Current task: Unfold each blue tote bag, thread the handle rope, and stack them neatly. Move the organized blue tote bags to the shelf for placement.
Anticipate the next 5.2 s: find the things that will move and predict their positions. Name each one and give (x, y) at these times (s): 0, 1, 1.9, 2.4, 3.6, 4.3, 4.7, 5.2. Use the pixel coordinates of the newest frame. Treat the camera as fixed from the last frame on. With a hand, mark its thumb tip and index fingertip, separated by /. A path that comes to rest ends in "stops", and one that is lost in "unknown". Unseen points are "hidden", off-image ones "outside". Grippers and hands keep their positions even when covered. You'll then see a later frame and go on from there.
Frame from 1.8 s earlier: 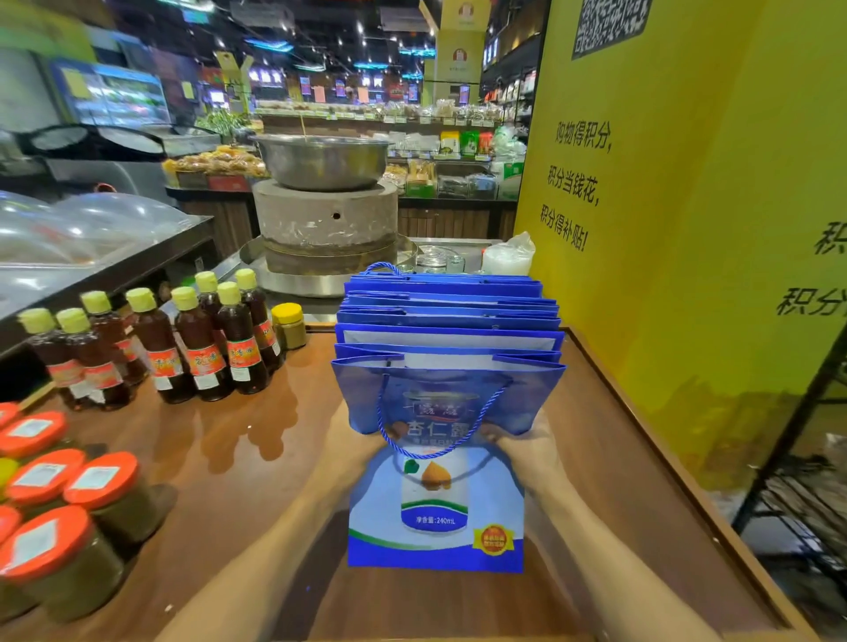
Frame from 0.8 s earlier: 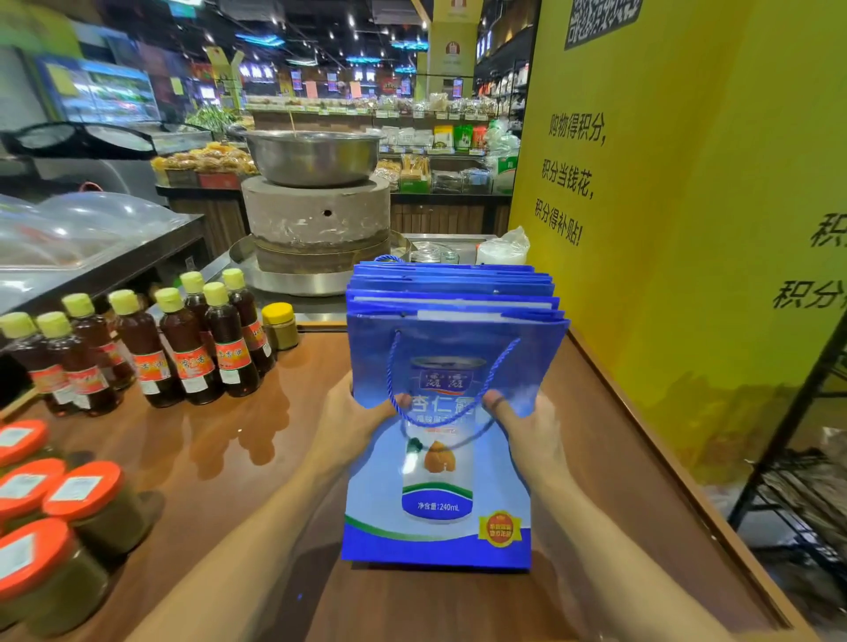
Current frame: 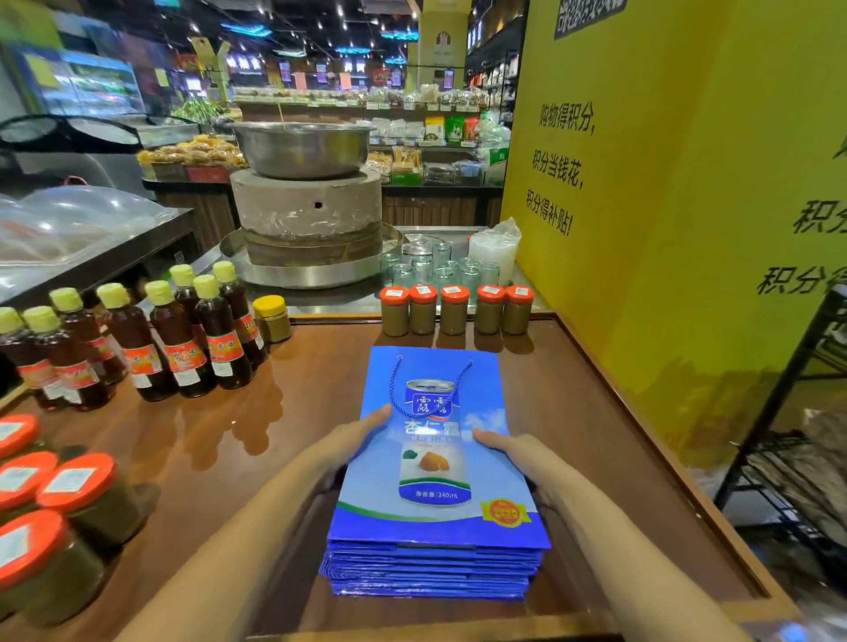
stack of blue tote bags: (434, 463) (432, 467) (430, 469) (437, 480) (432, 472) (434, 473) (442, 456) (464, 417)
left hand: (393, 405)/(398, 428) (394, 504)/(389, 524) (414, 380)/(386, 335) (422, 393)/(401, 363) (393, 446)/(388, 464) (399, 459)/(394, 466) (402, 442)/(393, 442) (426, 391)/(421, 399)
right hand: (471, 436)/(474, 456) (474, 496)/(486, 515) (471, 369)/(497, 341) (463, 381)/(478, 363) (468, 439)/(480, 455) (469, 449)/(467, 466) (484, 426)/(484, 439) (509, 389)/(504, 405)

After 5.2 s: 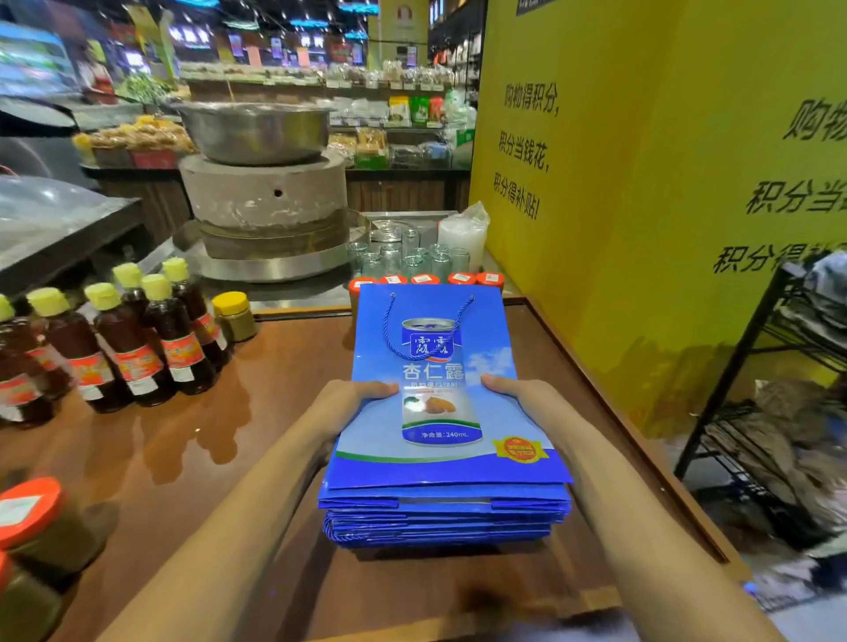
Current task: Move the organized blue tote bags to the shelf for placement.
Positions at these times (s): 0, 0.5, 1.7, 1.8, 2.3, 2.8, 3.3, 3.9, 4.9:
stack of blue tote bags: (438, 410) (629, 260) outside outside outside outside outside outside outside
left hand: (399, 387)/(394, 395) (589, 225)/(567, 249) outside outside outside outside outside outside outside
right hand: (481, 380)/(478, 396) (711, 199)/(676, 266) outside outside outside outside outside outside outside

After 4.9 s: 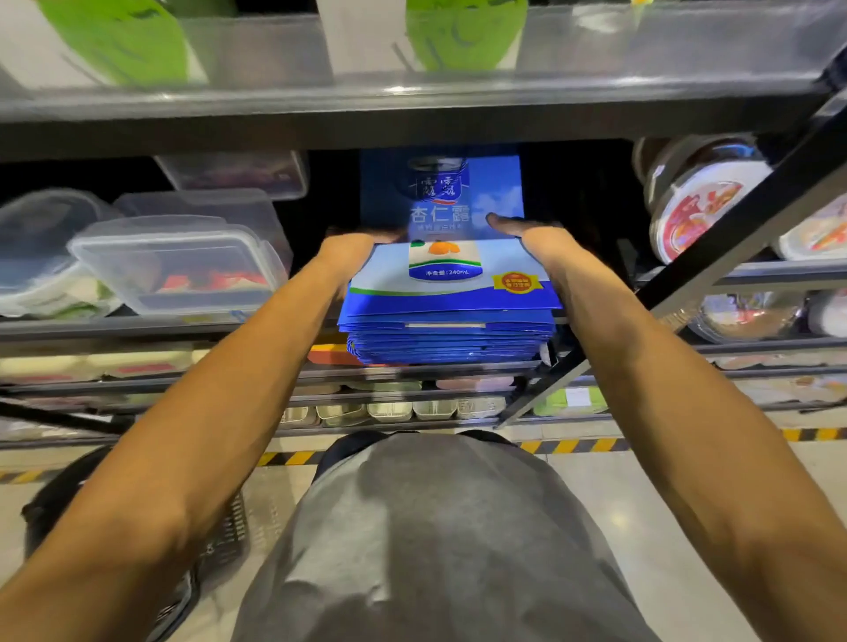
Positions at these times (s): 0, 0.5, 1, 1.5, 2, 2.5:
stack of blue tote bags: (446, 254) (444, 227) (450, 218) (443, 222) (446, 225) (446, 231)
left hand: (398, 245)/(392, 255) (403, 193)/(378, 187) (396, 175)/(398, 174) (406, 172)/(394, 183) (388, 235)/(382, 241) (375, 240)/(377, 249)
right hand: (493, 219)/(503, 236) (470, 172)/(508, 194) (475, 147)/(501, 173) (480, 159)/(494, 191) (492, 219)/(500, 206) (508, 225)/(513, 230)

